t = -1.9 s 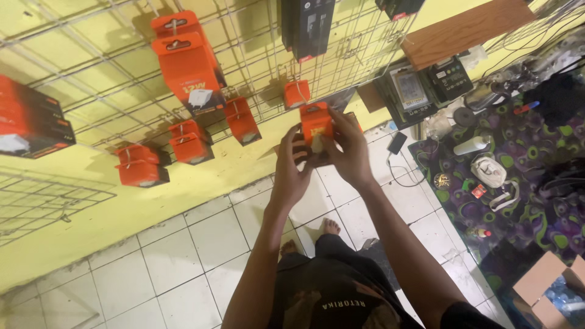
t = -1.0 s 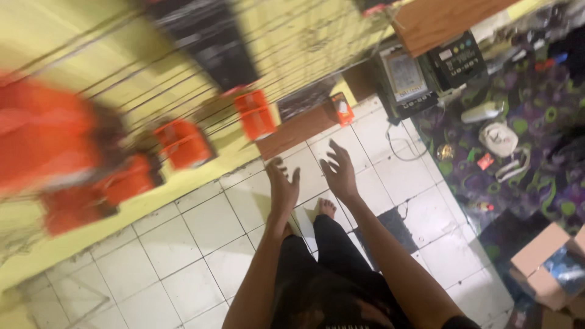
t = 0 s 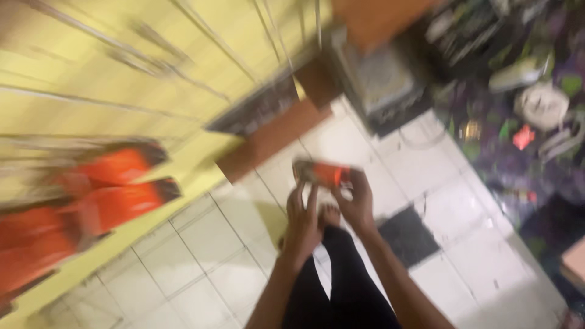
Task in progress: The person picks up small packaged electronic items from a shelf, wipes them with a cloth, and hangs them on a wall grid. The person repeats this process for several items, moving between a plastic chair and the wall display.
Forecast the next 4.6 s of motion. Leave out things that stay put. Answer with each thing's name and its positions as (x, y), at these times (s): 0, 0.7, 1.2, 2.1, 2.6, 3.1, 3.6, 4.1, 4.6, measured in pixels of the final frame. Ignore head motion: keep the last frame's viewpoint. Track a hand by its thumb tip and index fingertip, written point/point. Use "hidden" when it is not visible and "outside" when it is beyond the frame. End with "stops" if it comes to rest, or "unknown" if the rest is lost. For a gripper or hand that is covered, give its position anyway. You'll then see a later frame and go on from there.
small orange box: (324, 174) (233, 176) (135, 170) (107, 252) stops
stack of white packets: (440, 36) (440, 36) (440, 36) (440, 36) (440, 36) (415, 107) (396, 105) (401, 109) (394, 115)
left hand: (324, 211)/(315, 180) (244, 222)/(186, 184) (144, 206)/(87, 177) (98, 289)/(26, 298) (354, 272)/(350, 258) (411, 238)/(413, 227) (403, 186)/(395, 171) (363, 122)/(380, 111) (355, 128)/(368, 122)
right hand: (333, 185)/(342, 171) (238, 209)/(234, 157) (117, 203)/(100, 158) (228, 244)/(221, 223) (443, 140)/(432, 130) (395, 92)/(386, 95) (387, 90)/(382, 92) (372, 104)/(368, 107) (369, 105)/(363, 110)

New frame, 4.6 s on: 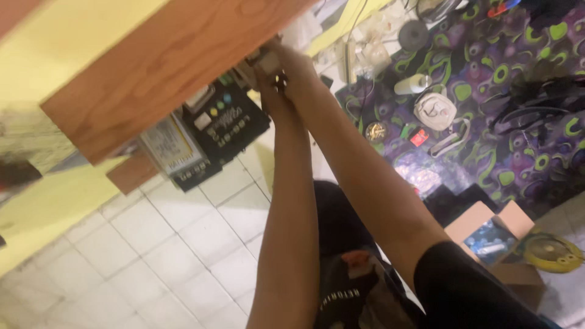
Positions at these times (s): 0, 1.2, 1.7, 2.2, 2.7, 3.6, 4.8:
stack of white packets: (279, 53) (263, 45) (276, 45) (258, 233) outside outside outside
left hand: (256, 68)/(274, 63) (262, 77)/(254, 71) (284, 82)/(259, 68) (215, 273)/(234, 221) outside outside outside
right hand: (270, 44)/(270, 49) (269, 43)/(268, 33) (290, 48)/(285, 38) (276, 211)/(263, 190) outside outside outside

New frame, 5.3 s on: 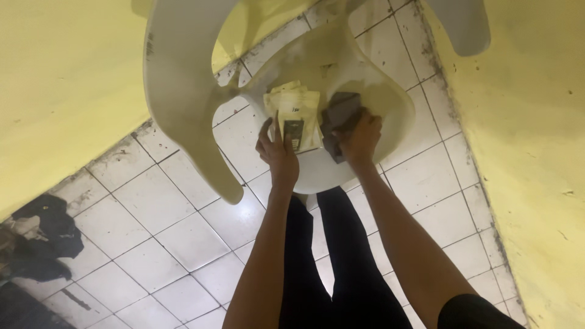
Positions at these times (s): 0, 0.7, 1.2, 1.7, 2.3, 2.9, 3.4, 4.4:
stack of white packets: (292, 117) (271, 146) stops
white packet with black battery: (294, 123) (288, 304) outside outside outside outside outside (264, 208)
dark grey cloth: (341, 121) (321, 319) outside outside outside outside outside (322, 170)
left hand: (287, 137)/(277, 120) (255, 286)/(319, 265) outside/(255, 302) outside outside/(289, 327) outside outside/(268, 326) (258, 211)/(244, 195)
right hand: (337, 134)/(362, 112) (289, 327)/(303, 287) outside outside/(391, 313) outside outside outside (338, 161)/(354, 148)

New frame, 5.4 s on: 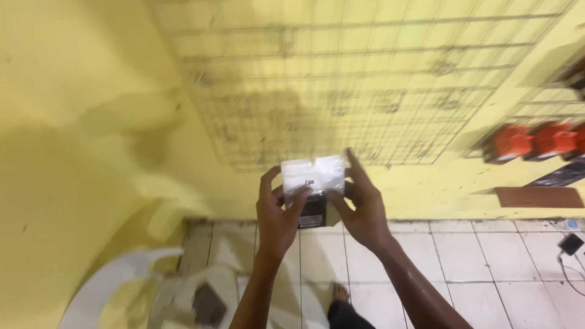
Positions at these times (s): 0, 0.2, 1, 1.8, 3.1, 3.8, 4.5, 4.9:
white packet with black battery: (313, 190) (368, 148) (441, 9) outside stops
silver packet with blue lettering: hidden hidden hidden hidden outside (220, 298) (297, 239) (304, 250)
dark grey cloth: (209, 304) hidden hidden hidden (171, 309) (155, 257) (306, 215) (345, 234)
left hand: (308, 189)/(285, 166) (370, 147)/(342, 106) outside (400, 89)/(392, 47) outside (206, 285)/(208, 266) (278, 245)/(288, 225) (290, 237)/(296, 216)
right hand: (332, 196)/(349, 155) (392, 151)/(408, 113) outside (437, 79)/(477, 32) (196, 312)/(199, 285) (204, 268)/(185, 246) (309, 219)/(291, 194) (315, 232)/(305, 201)

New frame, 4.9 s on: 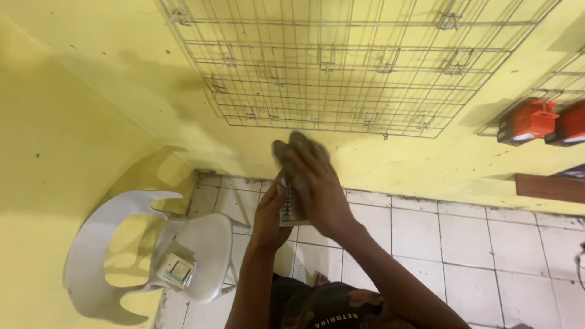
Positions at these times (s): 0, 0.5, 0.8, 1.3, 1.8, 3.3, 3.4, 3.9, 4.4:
silver packet with blue lettering: (292, 201) (309, 177) (250, 186) (190, 241) (135, 258) (348, 108) (361, 70) outside outside
dark grey cloth: (298, 157) (316, 224) (305, 208) (169, 211) (195, 254) hidden hidden hidden hidden
left hand: (280, 186)/(290, 169) (288, 180)/(265, 158) (235, 178)/(249, 179) (155, 227)/(167, 208) (121, 270)/(135, 249) (338, 114)/(323, 74) (350, 81)/(336, 31) outside outside
right hand: (299, 179)/(293, 150) (316, 192)/(310, 189) (316, 185)/(302, 194) (150, 254)/(132, 219) (200, 248)/(202, 246) (363, 127)/(373, 113) (376, 99)/(420, 59) outside outside

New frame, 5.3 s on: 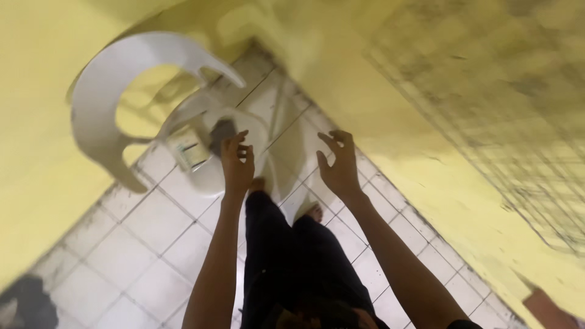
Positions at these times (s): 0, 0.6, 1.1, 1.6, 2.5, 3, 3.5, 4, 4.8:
silver packet with blue lettering: hidden (186, 147) (189, 155) (256, 169) (447, 294) (449, 309) outside outside (448, 327)
dark grey cloth: (222, 135) (215, 123) (234, 132) (318, 156) outside outside outside outside outside
left hand: (249, 148)/(248, 132) (196, 157)/(173, 156) (188, 168)/(183, 170) (244, 173)/(248, 157) (434, 296)/(457, 272) (431, 308)/(457, 287) (437, 325)/(464, 309) outside/(484, 314) outside/(479, 297)
right hand: (319, 154)/(320, 134) (226, 143)/(239, 122) (248, 141)/(256, 128) (325, 162)/(330, 145) outside/(574, 308) outside/(543, 321) outside outside outside

